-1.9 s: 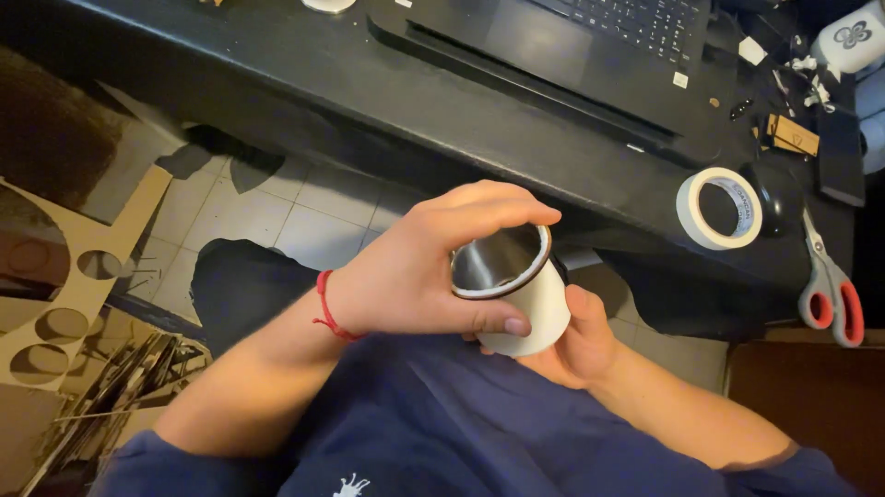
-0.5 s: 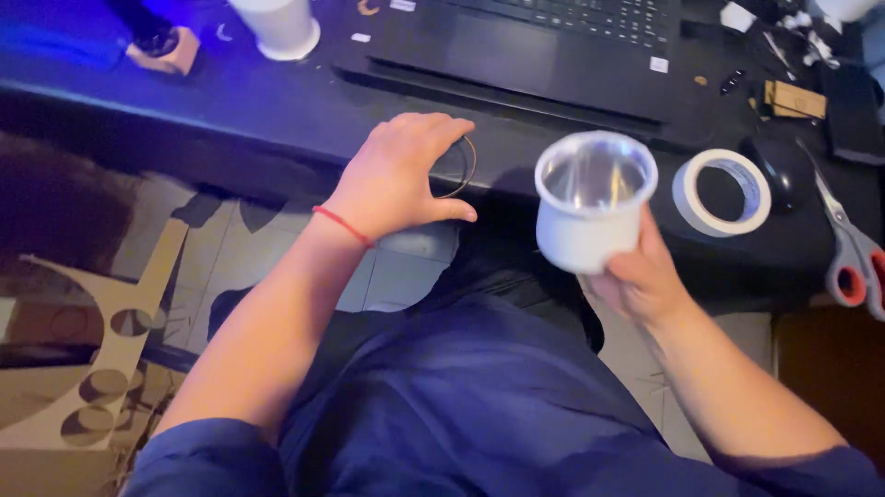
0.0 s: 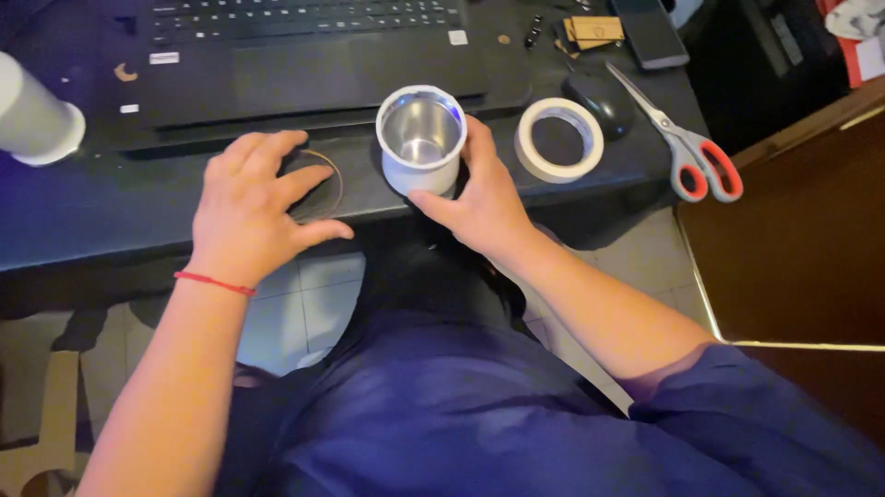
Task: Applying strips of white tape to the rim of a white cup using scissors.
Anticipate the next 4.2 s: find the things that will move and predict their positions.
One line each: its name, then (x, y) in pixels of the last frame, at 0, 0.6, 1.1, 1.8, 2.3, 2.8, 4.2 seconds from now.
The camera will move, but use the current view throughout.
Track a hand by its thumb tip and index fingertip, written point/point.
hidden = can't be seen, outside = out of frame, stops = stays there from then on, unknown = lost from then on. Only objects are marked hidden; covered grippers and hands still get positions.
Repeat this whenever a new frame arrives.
roll of white tape: (559, 139) (545, 169) (487, 294) (413, 299) (349, 355) (309, 318) (544, 158)
left hand: (349, 228)/(321, 175) (429, 267)/(422, 239) (475, 331)/(469, 326) (377, 344)/(376, 340) (318, 408)/(308, 427) (220, 401)/(214, 362) (334, 342)/(343, 330)
right hand: (411, 193)/(451, 115) (571, 212)/(567, 206) (512, 333)/(493, 305) (445, 345)/(434, 319) (398, 394)/(374, 379) (321, 349)/(287, 309) (524, 190)/(525, 164)

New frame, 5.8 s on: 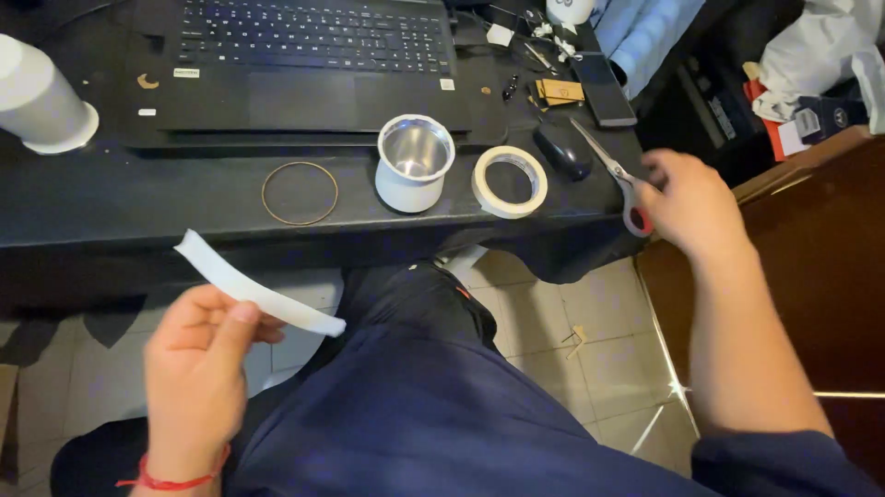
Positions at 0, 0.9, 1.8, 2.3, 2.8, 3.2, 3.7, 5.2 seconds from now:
grey and red scissors: (619, 179) hidden (277, 373) (292, 354) (286, 361) (293, 356) (293, 355) (285, 384)
strip of white tape: (257, 293) (33, 277) outside outside outside outside outside outside
left hand: (249, 304)/(254, 307) (129, 314)/(57, 290) (109, 334)/(14, 315) (127, 335)/(29, 313) (11, 332)/(34, 329) (19, 334)/(31, 341) (23, 336)/(33, 341) outside
right hand: (641, 187)/(642, 162) (573, 192)/(566, 198) (322, 424)/(262, 328) (346, 406)/(270, 323) (343, 408)/(268, 327) (355, 403)/(284, 330) (351, 404)/(285, 329) (346, 445)/(287, 352)

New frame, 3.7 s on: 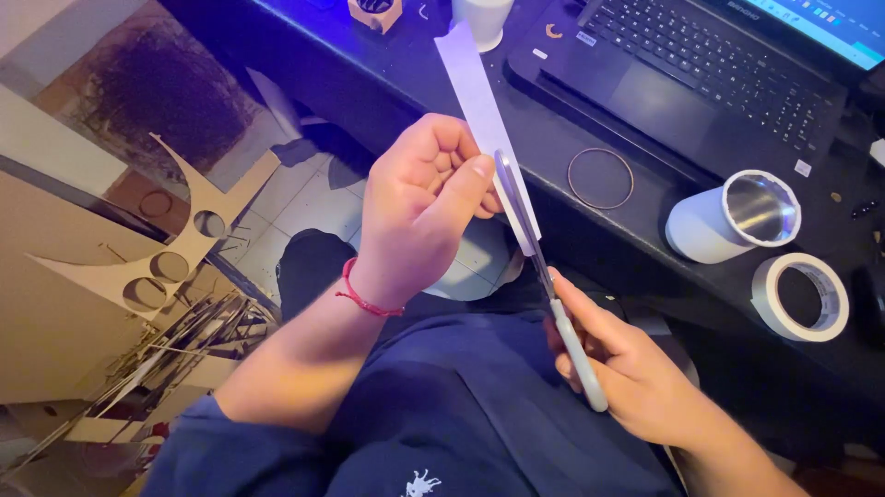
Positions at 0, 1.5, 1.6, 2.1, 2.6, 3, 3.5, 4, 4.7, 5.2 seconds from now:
grey and red scissors: (555, 297) (541, 312) (563, 316) (599, 190) (685, 155) (640, 204) (568, 296) (553, 295) (547, 290) (542, 288)
strip of white tape: (488, 135) (482, 142) (468, 147) (527, 253) (493, 159) (464, 151) (475, 151) (480, 153) (474, 154) (471, 156)
left hand: (483, 163)/(484, 170) (474, 119)/(469, 146) (473, 127)/(454, 151) (532, 252)/(518, 265) (499, 201)/(519, 196) (465, 174)/(471, 193) (472, 178)/(468, 195) (475, 184)/(481, 201) (472, 187)/(476, 203) (467, 186)/(462, 207)
right hand: (558, 366)/(545, 272) (561, 393)/(525, 289) (571, 389)/(545, 297) (547, 230)/(570, 156) (578, 203)/(636, 131) (554, 278)/(593, 205) (571, 365)/(561, 261) (561, 363)/(543, 255) (554, 357)/(540, 254) (546, 354)/(532, 253)

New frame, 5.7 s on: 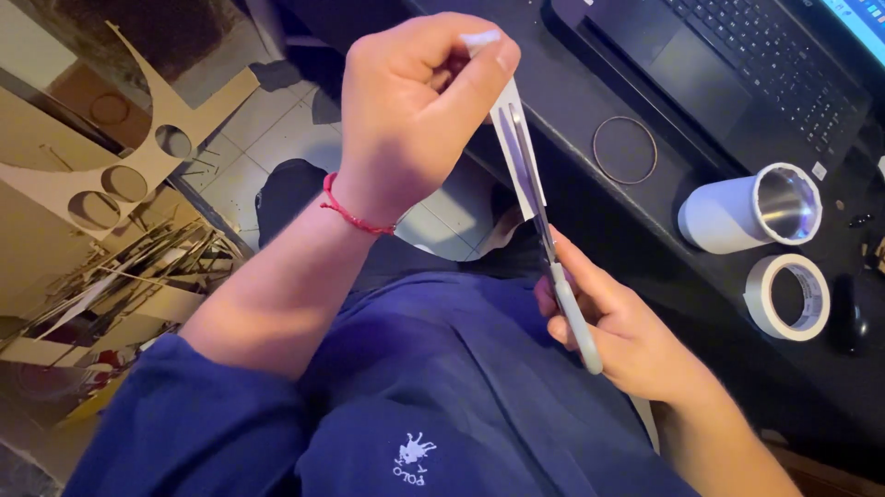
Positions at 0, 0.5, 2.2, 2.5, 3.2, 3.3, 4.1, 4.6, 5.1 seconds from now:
white cup with steel interior: (750, 210) (750, 210) (750, 210) (750, 210) (750, 210) (750, 210) (750, 210) (750, 210) (736, 277)
grey and red scissors: (553, 260) (552, 262) outside (856, 371) outside stops
strip of white tape: (509, 121) (511, 128) (501, 161) (630, 246) (658, 307) (721, 275) (853, 319) (813, 364) (863, 408)
narrow strip of white tape: hidden hidden (432, 224) (503, 274) (496, 287) (503, 279) (551, 109) (541, 121) (541, 121)
left hand: (507, 50)/(511, 70) (508, 54)/(512, 75) (482, 155)/(496, 138) (582, 264)/(617, 220) (582, 304)/(622, 263) (574, 281)/(618, 231) (549, 121)/(608, 15) (725, 202)/(796, 189) (777, 260)/(775, 261)
right hand: (549, 330)/(544, 229) (547, 328)/(540, 228) outside (837, 420)/(849, 390) (690, 243)/(678, 251) (764, 249)/(761, 244) (867, 307)/outside (856, 336)/(854, 334) (855, 392)/(843, 391)

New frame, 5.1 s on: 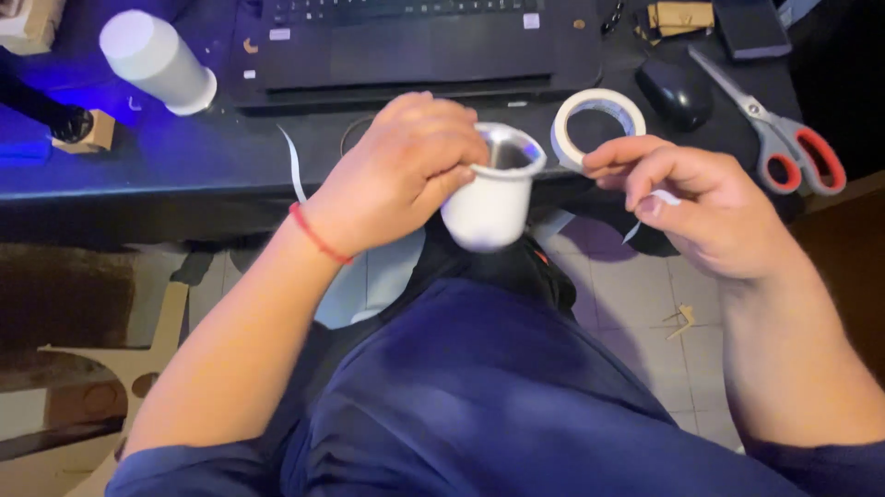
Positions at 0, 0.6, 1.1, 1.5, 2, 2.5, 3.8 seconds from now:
white cup with steel interior: (491, 188) (404, 384) (361, 396) (353, 391) (342, 396) (324, 398) (334, 405)
strip of white tape: (653, 210) (459, 353) (430, 373) (410, 346) (412, 357) (382, 360) (350, 371)
left hand: (476, 167)/(478, 167) (343, 357)/(364, 320) (285, 380)/(334, 377) (278, 368)/(313, 370) (265, 391)/(309, 391) (273, 403)/(313, 396) (311, 379)/(308, 402)
right hand: (635, 203)/(633, 207) (447, 351)/(458, 361) (425, 359)/(424, 371) (400, 346)/(408, 352) (398, 359)/(414, 364) (384, 348)/(420, 368) (367, 367)/(398, 384)

